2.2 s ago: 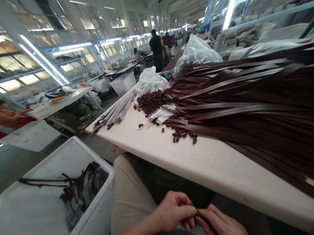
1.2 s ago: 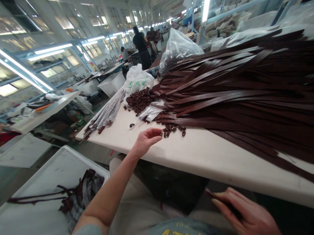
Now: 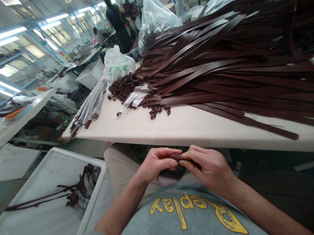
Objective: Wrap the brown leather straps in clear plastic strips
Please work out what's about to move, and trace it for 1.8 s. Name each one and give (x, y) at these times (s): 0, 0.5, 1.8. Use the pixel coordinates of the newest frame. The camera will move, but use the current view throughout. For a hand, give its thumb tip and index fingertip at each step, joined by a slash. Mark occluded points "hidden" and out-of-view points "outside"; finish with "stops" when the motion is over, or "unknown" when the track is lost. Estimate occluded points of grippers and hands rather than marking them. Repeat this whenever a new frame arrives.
brown leather strap: (183, 159) (186, 164) (180, 168)
small brown leather loop: (176, 157) (173, 160) (178, 167)
left hand: (179, 164)/(179, 152) (171, 157)/(173, 156) (178, 170)/(177, 164)
right hand: (182, 159)/(181, 163) (183, 168)/(178, 165) (182, 172)/(181, 171)

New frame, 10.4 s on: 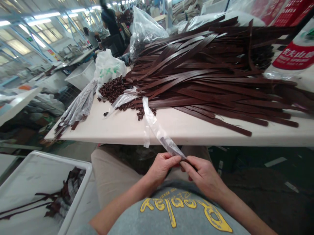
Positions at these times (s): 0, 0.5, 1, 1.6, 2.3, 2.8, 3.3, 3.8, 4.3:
brown leather strap: (191, 166) (195, 169) (189, 162) (169, 167) (168, 164) (170, 164) (172, 163) (205, 174) (185, 159)
clear plastic sleeve: (159, 132) (165, 135) (168, 131) (140, 138) (158, 154) (167, 161) (168, 161) hidden hidden
left hand: (181, 155)/(182, 158) (190, 166)/(190, 167) (189, 158)/(193, 154) (161, 159)/(163, 145) (154, 151)/(159, 147) (161, 154)/(165, 152) (159, 151)/(160, 150) (155, 149)/(156, 147) (165, 150)/(167, 155)
right hand: (184, 164)/(187, 175) (194, 174)/(195, 185) (186, 166)/(188, 178) (169, 169)/(173, 178) (167, 167)/(173, 176) (169, 167)/(174, 176) (173, 167)/(179, 176) unknown

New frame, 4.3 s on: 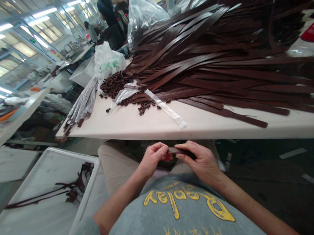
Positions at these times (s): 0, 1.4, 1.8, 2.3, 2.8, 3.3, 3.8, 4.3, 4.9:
brown leather strap: (189, 154) (206, 150) (209, 141) (183, 143) (185, 147) (183, 150) (180, 151) (172, 155) (174, 158)
small brown leather loop: (168, 101) (169, 99) (167, 112) (162, 135) (166, 139) (173, 145) (163, 145) (170, 154) (171, 157)
left hand: (168, 145)/(170, 150) (167, 101)/(168, 100) (168, 114)/(168, 112) (161, 135)/(161, 134) (166, 137)/(164, 137) (176, 150)/(169, 143) (163, 148)/(162, 144) (168, 156)/(167, 150) (171, 159)/(169, 152)
right hand: (177, 153)/(175, 148) (196, 147)/(193, 148) (193, 136)/(190, 137) (175, 140)/(172, 141) (175, 144)/(173, 146) (175, 148)/(173, 151) (172, 151)/(171, 149) (170, 156)/(175, 164) (173, 159)/(178, 166)

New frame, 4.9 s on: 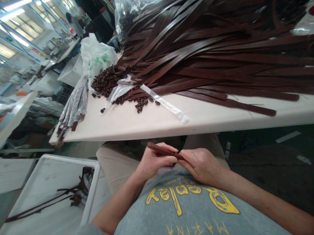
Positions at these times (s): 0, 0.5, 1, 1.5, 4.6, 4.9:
brown leather strap: (179, 157) (180, 158) (169, 153) (136, 154) hidden hidden
clear plastic sleeve: hidden hidden (168, 152) (122, 151) hidden hidden
clear plastic sleeve: (165, 103) (165, 103) (165, 103) (165, 103) (154, 111) (153, 124)
left hand: (176, 158)/(174, 150) (178, 161)/(174, 153) (127, 140)/(130, 135) (109, 149)/(110, 148) (162, 133)/(168, 130) (165, 153)/(165, 153)
right hand: (178, 157)/(183, 164) (176, 159)/(183, 164) (192, 164)/(192, 167) (156, 161)/(157, 167) unknown

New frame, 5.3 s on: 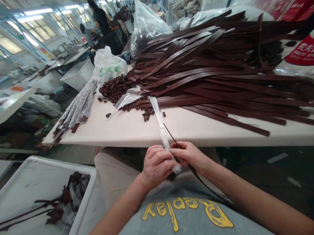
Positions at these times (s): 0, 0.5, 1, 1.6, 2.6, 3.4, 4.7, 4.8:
clear plastic sleeve: (163, 134) (164, 134) (167, 141) (169, 141) (181, 131) (184, 139) (175, 151) (175, 155)
brown leather strap: (194, 171) (201, 172) (199, 171) (187, 147) (212, 188) (215, 178) (194, 168) (196, 172)
left hand: (179, 165)/(176, 165) (182, 167)/(178, 168) (173, 173)/(165, 156) (179, 161)/(183, 164) (196, 152)/(192, 153) (214, 176)/(212, 173) (187, 158)/(186, 150) (181, 153)/(178, 142)
right hand: (168, 149)/(171, 152) (169, 147)/(175, 151) (171, 149)/(175, 151) (173, 150)/(174, 151) (201, 189)/(214, 210) (210, 175)/(213, 190) (192, 168)/(195, 179) (192, 170)/(195, 180)

